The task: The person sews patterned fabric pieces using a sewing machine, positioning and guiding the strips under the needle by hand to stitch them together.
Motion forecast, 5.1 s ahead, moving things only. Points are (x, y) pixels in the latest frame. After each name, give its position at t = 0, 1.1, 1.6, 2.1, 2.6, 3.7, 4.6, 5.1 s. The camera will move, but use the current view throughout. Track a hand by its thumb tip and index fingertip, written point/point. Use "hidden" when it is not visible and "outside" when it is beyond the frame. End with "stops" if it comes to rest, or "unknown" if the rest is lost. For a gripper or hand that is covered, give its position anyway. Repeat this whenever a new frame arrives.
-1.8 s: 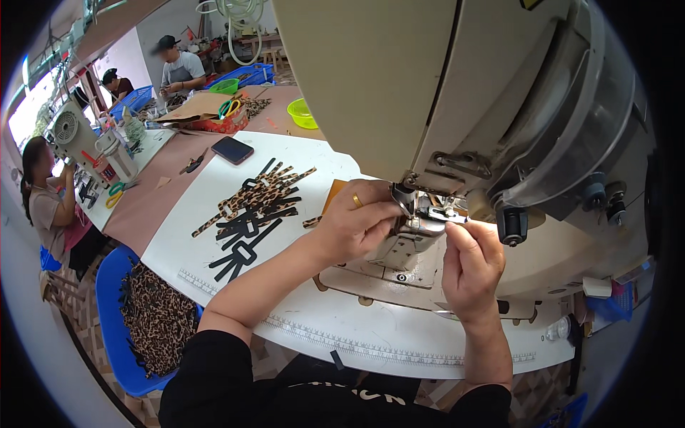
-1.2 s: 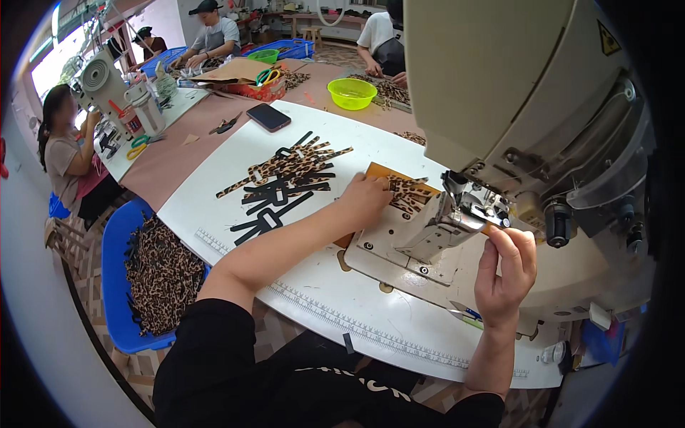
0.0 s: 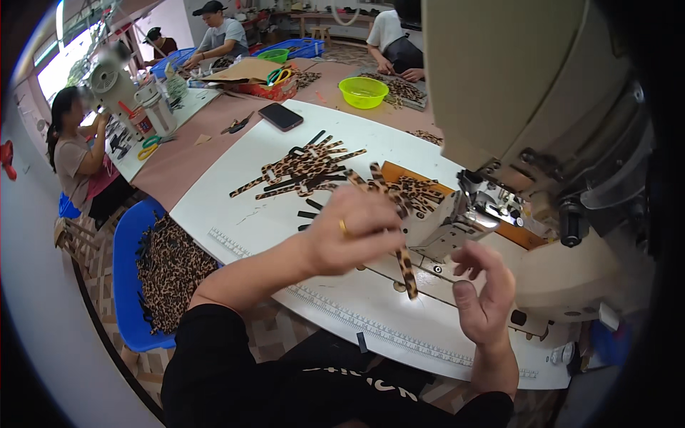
leopard-print fabric strap piece: (394, 230) (505, 226) (504, 222) (506, 212) (517, 227) (506, 223) stops
left hand: (385, 238)/(399, 241) (470, 235)/(495, 228) (472, 224)/(496, 220) (476, 216)/(491, 211) (486, 250)/(508, 237) (472, 226)/(497, 218) (477, 242)/(502, 235) (484, 244)/(506, 233)
right hand: (458, 277)/(464, 249) (528, 237)/(527, 217) (525, 233)/(522, 212) (529, 233)/(522, 212) (510, 286)/(522, 248) (512, 248)/(519, 225) stops

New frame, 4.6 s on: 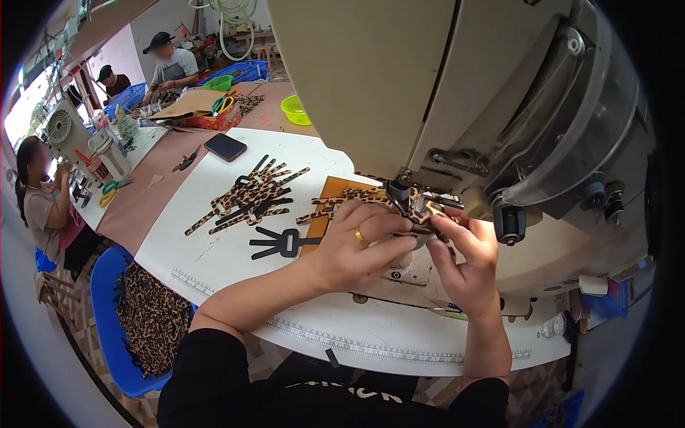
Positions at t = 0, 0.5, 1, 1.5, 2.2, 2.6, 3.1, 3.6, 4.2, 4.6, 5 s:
leopard-print fabric strap piece: (421, 217) (422, 221) (422, 232) (419, 229) (414, 216) (390, 281) (405, 266) (403, 249) (382, 223) (373, 208) (383, 232)
left hand: (392, 250)/(414, 242) (401, 250)/(421, 238) (392, 247)/(415, 235) (388, 241)/(409, 228) (378, 220)/(386, 206) (389, 265)/(410, 252) (404, 246)/(421, 234) (397, 253)/(412, 246) (379, 220)/(397, 219) (382, 207)/(390, 202) (383, 225)/(404, 220)
right hand: (431, 245)/(436, 221) (427, 250)/(431, 224) (431, 243)/(431, 217) (433, 252)/(435, 225) (433, 257)/(433, 232) (450, 269)/(466, 230) (432, 251)/(439, 236) (419, 253)/(418, 231) (424, 254)/(422, 226) stops

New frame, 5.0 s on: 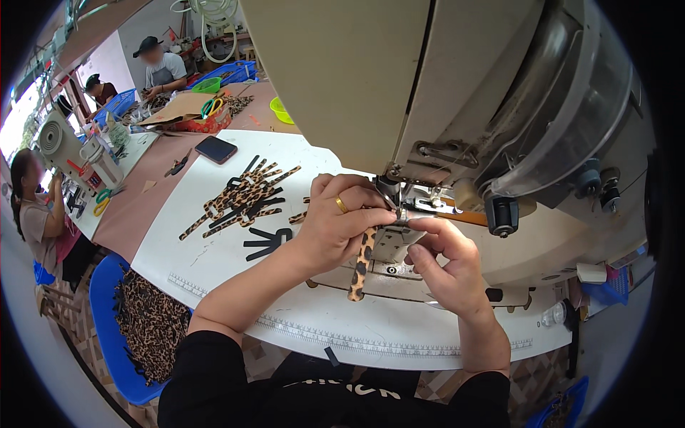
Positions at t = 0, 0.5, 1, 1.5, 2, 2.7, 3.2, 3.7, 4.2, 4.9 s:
leopard-print fabric strap piece: (370, 230) (391, 229) (398, 217) (395, 238) (396, 226) (399, 219) (388, 205) (382, 200) (376, 203) (385, 214)
left hand: (371, 223)/(391, 217) (372, 223)/(389, 216) (378, 236)/(401, 230) (386, 234)/(400, 227) (379, 239)/(393, 224) (392, 238)/(397, 231) (391, 237)/(400, 228) (381, 221)/(393, 213) (386, 206)/(397, 187) (371, 212)/(377, 206)
right hand: (413, 250)/(410, 222) (412, 259)/(405, 234) (446, 235)/(434, 227) (401, 270)/(403, 247) (391, 256)/(390, 254) (408, 236)/(411, 230) (415, 240)/(417, 228) (449, 221)/(451, 213) (459, 235)/(475, 225) (419, 238)/(422, 213)

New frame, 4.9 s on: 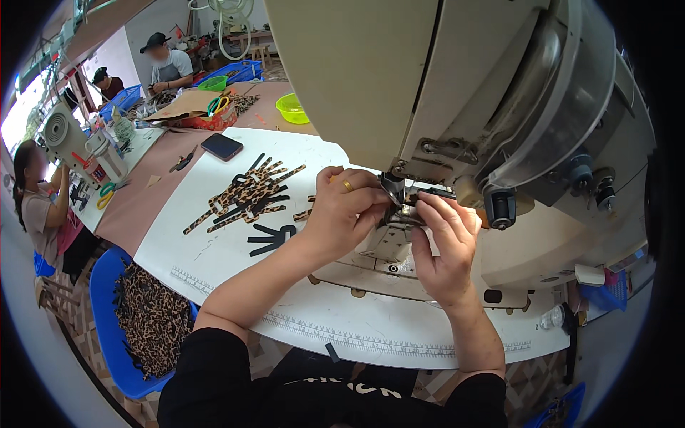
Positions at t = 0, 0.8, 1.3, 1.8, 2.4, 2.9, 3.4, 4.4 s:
leopard-print fabric strap piece: (392, 209) (385, 253) (405, 218) (402, 213) (388, 205) (385, 196) (387, 226) (410, 219)
left hand: (379, 207)/(385, 201) (396, 227)/(391, 218) (396, 231)/(396, 211) (381, 220)/(400, 210) (373, 208)/(388, 202) (380, 220)/(399, 211) (376, 228)/(388, 207) (392, 217)/(391, 209)
right hand: (424, 232)/(427, 207) (406, 245)/(404, 232) (419, 227)/(418, 210) (419, 230)/(417, 212) (413, 239)/(413, 215) (416, 241)/(415, 216) (407, 244)/(408, 222) (442, 219)/(433, 210)

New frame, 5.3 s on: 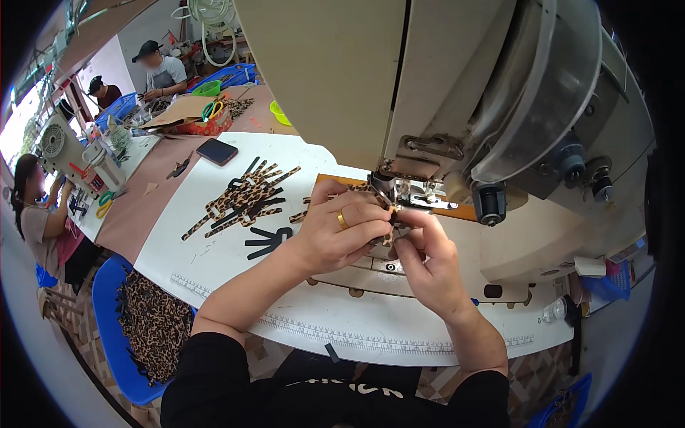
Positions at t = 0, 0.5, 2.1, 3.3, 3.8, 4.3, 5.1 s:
leopard-print fabric strap piece: (387, 220) (382, 206) (391, 247) (401, 231) (390, 217) (359, 194) (365, 257)
left hand: (377, 235)/(385, 229) (374, 209)/(383, 200) (389, 229)/(388, 222) (389, 242)/(402, 228) (381, 229)/(387, 220) (371, 175)/(381, 166) (371, 246)/(359, 219)
right hand: (398, 242)/(400, 217) (395, 246)/(398, 216) (421, 226)/(421, 207) (415, 233)/(414, 234) (409, 245)/(402, 233) (417, 242)/(412, 233) (390, 251)/(388, 240)

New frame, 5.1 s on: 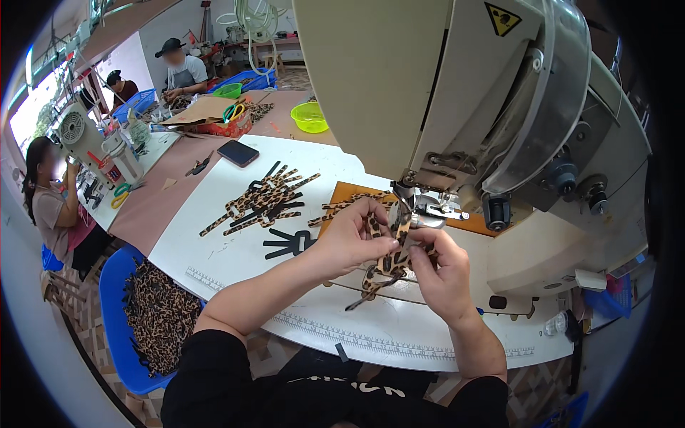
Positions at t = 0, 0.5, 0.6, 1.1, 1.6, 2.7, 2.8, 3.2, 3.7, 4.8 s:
leopard-print fabric strap piece: (390, 255) (396, 234) (398, 229) (402, 213) (416, 211) (375, 197) (371, 199) (359, 196) (336, 213) (284, 213)
black pronged fabric strap piece: (299, 243) (299, 243) (299, 243) (299, 243) (299, 243) (299, 243) (299, 243) (299, 243) (299, 243) (179, 207)
left hand: (395, 245)/(386, 222) (405, 221)/(394, 194) (404, 215)/(393, 186) (368, 174)/(359, 152) (402, 241)/(419, 229) (386, 197)/(390, 180) (381, 185)/(385, 170) (365, 204)/(375, 188) (324, 229)/(331, 220) (227, 203)/(220, 184)
right hand: (411, 250)/(410, 240) (426, 231)/(419, 220) (427, 231)/(421, 223) (438, 218)/(432, 212) (424, 231)/(427, 229) (406, 252)/(408, 226) (402, 252)/(403, 228) (370, 259)/(368, 241) (365, 256)/(363, 243) (404, 230)/(402, 215)

